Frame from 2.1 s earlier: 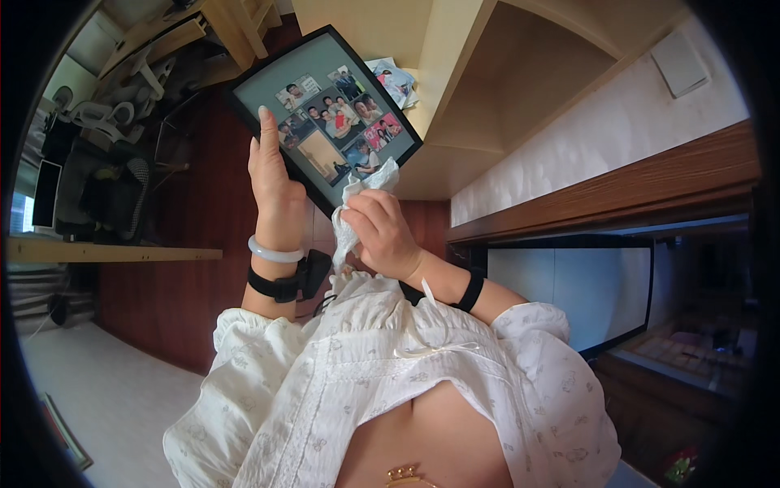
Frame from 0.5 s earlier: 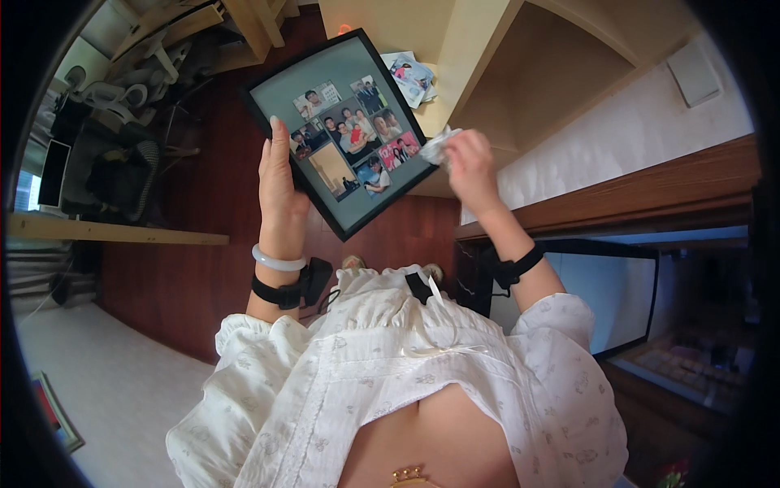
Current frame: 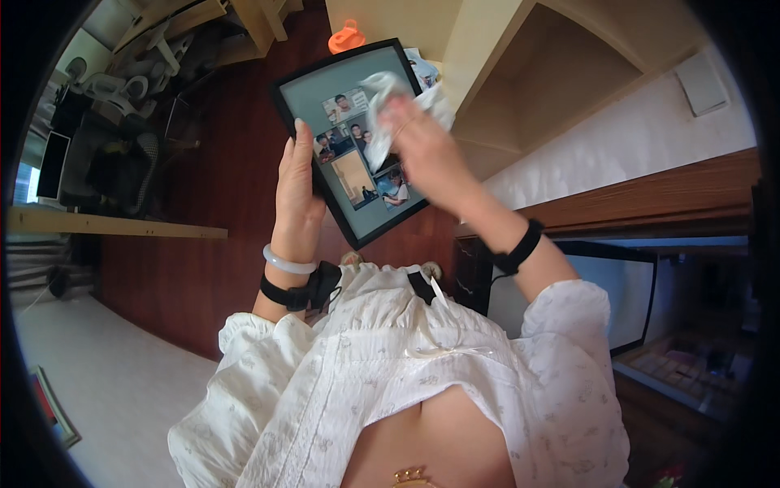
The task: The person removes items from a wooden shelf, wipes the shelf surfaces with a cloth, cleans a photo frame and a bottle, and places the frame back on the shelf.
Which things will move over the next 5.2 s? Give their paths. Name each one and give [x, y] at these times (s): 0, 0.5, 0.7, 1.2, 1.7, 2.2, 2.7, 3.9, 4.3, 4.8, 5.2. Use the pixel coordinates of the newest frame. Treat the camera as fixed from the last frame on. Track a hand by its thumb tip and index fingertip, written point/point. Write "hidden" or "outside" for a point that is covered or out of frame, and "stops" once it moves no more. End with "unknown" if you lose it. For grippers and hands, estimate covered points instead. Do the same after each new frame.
black photo frame: [357, 142] [370, 131] [369, 134] [385, 145] [385, 150] [362, 170] [360, 147] [360, 149] [360, 145] [341, 126] [342, 125]
white wiping cloth: [390, 107] [368, 157] [389, 176] [439, 122] [466, 165] [416, 176] [377, 84] [359, 80] [376, 80] [365, 180] [456, 149]
left hand: [299, 118]/[324, 116] [300, 119]/[326, 116] [306, 116]/[326, 113] [329, 122]/[345, 121] [319, 106]/[345, 98] [309, 118]/[335, 109] [291, 109]/[314, 103] [320, 102]/[324, 104] [300, 102]/[314, 112] [264, 105]/[283, 102] [258, 104]/[279, 98]
right hand: [401, 138]/[385, 116] [362, 212]/[341, 186] [400, 215]/[380, 189] [430, 141]/[439, 104] [452, 157]/[429, 160] [407, 174]/[394, 183] [373, 113]/[372, 75] [353, 114]/[350, 100] [372, 114]/[371, 84] [375, 226]/[366, 201] [463, 148]/[462, 131]

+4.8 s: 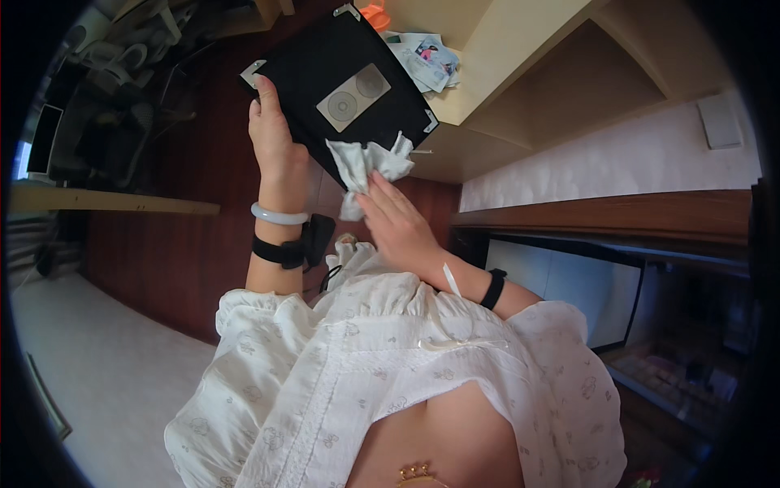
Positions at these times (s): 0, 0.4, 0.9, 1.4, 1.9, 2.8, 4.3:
black photo frame: [344, 102] [345, 102] [352, 110] [332, 97] [330, 97] [334, 95] [357, 118]
white wiping cloth: [366, 165] [468, 139] [418, 120] [369, 219] [360, 210] [359, 198] hidden
left hand: [258, 75]/[280, 72] [251, 73]/[275, 68] [262, 74]/[286, 68] [239, 76]/[262, 68] [242, 77]/[265, 81] [236, 96]/[263, 77] [263, 70]/[314, 73]
right hand: [373, 215]/[365, 187] [475, 138]/[476, 120] [432, 123]/[427, 118] [387, 213]/[387, 152] [371, 198]/[366, 141] [408, 144]/[390, 133] [438, 159]/[412, 153]

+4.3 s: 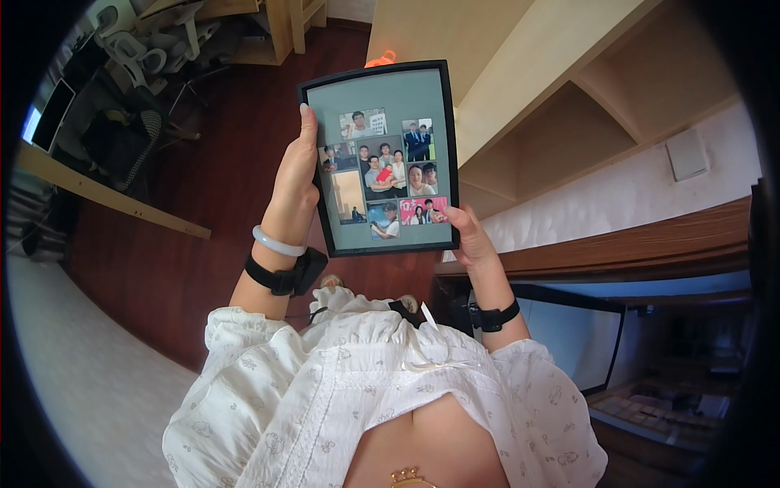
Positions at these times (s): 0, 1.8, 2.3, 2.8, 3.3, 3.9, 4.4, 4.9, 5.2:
black photo frame: [381, 161] [366, 164] [359, 140] [368, 143] [374, 139] [369, 129] [372, 143] [364, 136] [382, 136]
white wiping cloth: hidden [324, 153] [427, 186] [502, 164] [439, 120] [401, 204] [431, 74] [443, 202] [425, 62]
left hand: [305, 101]/[346, 114] [301, 121]/[330, 125] [284, 98]/[320, 99] [283, 95]/[328, 95] [285, 88]/[339, 90] [287, 84]/[333, 84] [304, 85]/[338, 99] [292, 89]/[329, 95] [331, 78]/[357, 91]
right hand: [451, 202]/[423, 198] [331, 176]/[320, 152] [434, 202]/[425, 194] [520, 168]/[520, 152] [459, 120]/[454, 91] [406, 233]/[388, 213] [454, 96]/[438, 76] [469, 202]/[459, 177] [435, 102]/[427, 72]

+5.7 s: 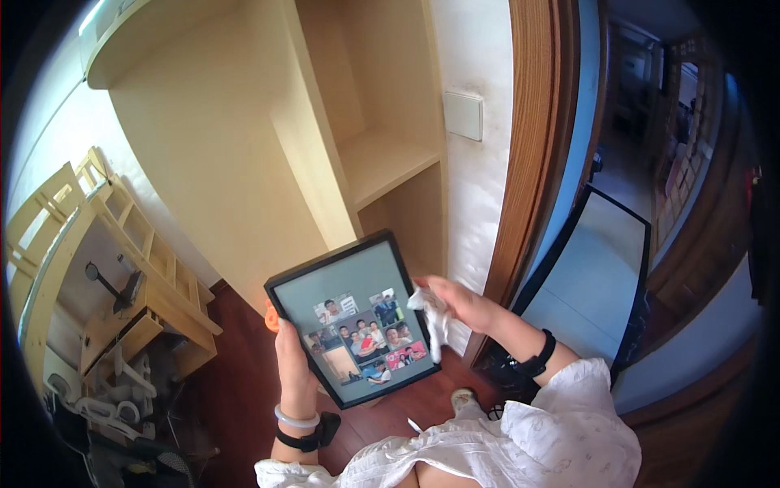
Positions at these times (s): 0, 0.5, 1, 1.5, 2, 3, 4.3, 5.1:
black photo frame: [356, 322] [397, 217] [346, 133] [317, 134] [317, 131] [323, 131] [332, 135] [332, 135]
white wiping cloth: [430, 315] [462, 268] [394, 166] [359, 152] [359, 151] [368, 157] [316, 193] [366, 265]
left hand: [279, 316]/[303, 299] [285, 187]/[307, 172] [219, 253]/[236, 248] [216, 293]/[235, 294] [241, 281]/[261, 284] [263, 281]/[281, 287] [268, 303]/[281, 305] [274, 331]/[282, 331]
right hand: [428, 287]/[410, 280] [450, 217]/[444, 210] [379, 132]/[389, 122] [343, 121]/[350, 127] [343, 119]/[348, 126] [351, 126]/[364, 127] [327, 197]/[316, 191] [382, 256]/[366, 253]

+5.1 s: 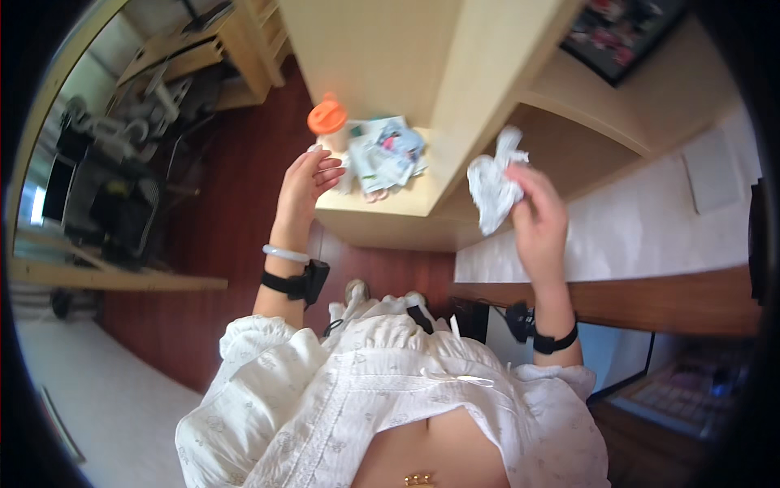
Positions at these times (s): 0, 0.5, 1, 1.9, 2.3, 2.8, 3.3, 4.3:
white wiping cloth: [495, 183] [387, 232] [341, 179] [511, 307] [459, 272] [460, 103] [456, 86] [466, 113]
white plastic bottle: [326, 178] [321, 177] [359, 205] [470, 289] [413, 273] [353, 260] [361, 247] [366, 249]
left hand: [317, 147]/[328, 151] [334, 184]/[306, 164] [353, 196]/[342, 177] [481, 316]/[477, 281] [431, 276]/[420, 253] [368, 260]/[359, 243] [377, 248]/[368, 231] [382, 247]/[373, 229]
right hand: [521, 195]/[510, 172] [403, 227]/[396, 222] [337, 182]/[360, 161] [524, 296]/[520, 285] [465, 273]/[468, 258] [464, 111]/[455, 89] [476, 78]/[456, 57] [448, 150]/[445, 106]

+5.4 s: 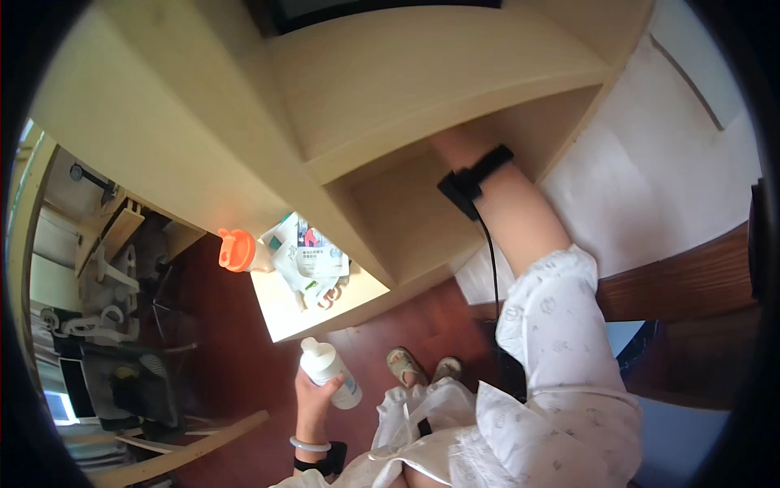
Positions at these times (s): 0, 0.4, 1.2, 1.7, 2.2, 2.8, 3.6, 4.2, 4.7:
white wiping cloth: hidden hidden [496, 172] [504, 182] hidden hidden [379, 172] [450, 153] [390, 177]
white plastic bottle: [329, 372] [303, 370] [335, 378] [353, 375] [349, 371] [348, 361] [372, 341] [362, 336] [342, 359]
left hand: [342, 375]/[326, 354] [310, 366]/[296, 345] [349, 385]/[335, 357] [367, 387]/[355, 357] [366, 379]/[349, 351] [366, 364]/[347, 343] [389, 345]/[371, 323] [381, 337]/[361, 317] [361, 362]/[341, 342]
right hand: [391, 61]/[391, 43] [434, 121]/[429, 103] [507, 177]/[495, 156] [528, 188]/[516, 160] [466, 107]/[454, 84] [407, 98]/[405, 82] [382, 163]/[379, 159] [439, 167]/[440, 158] [399, 189]/[388, 179]

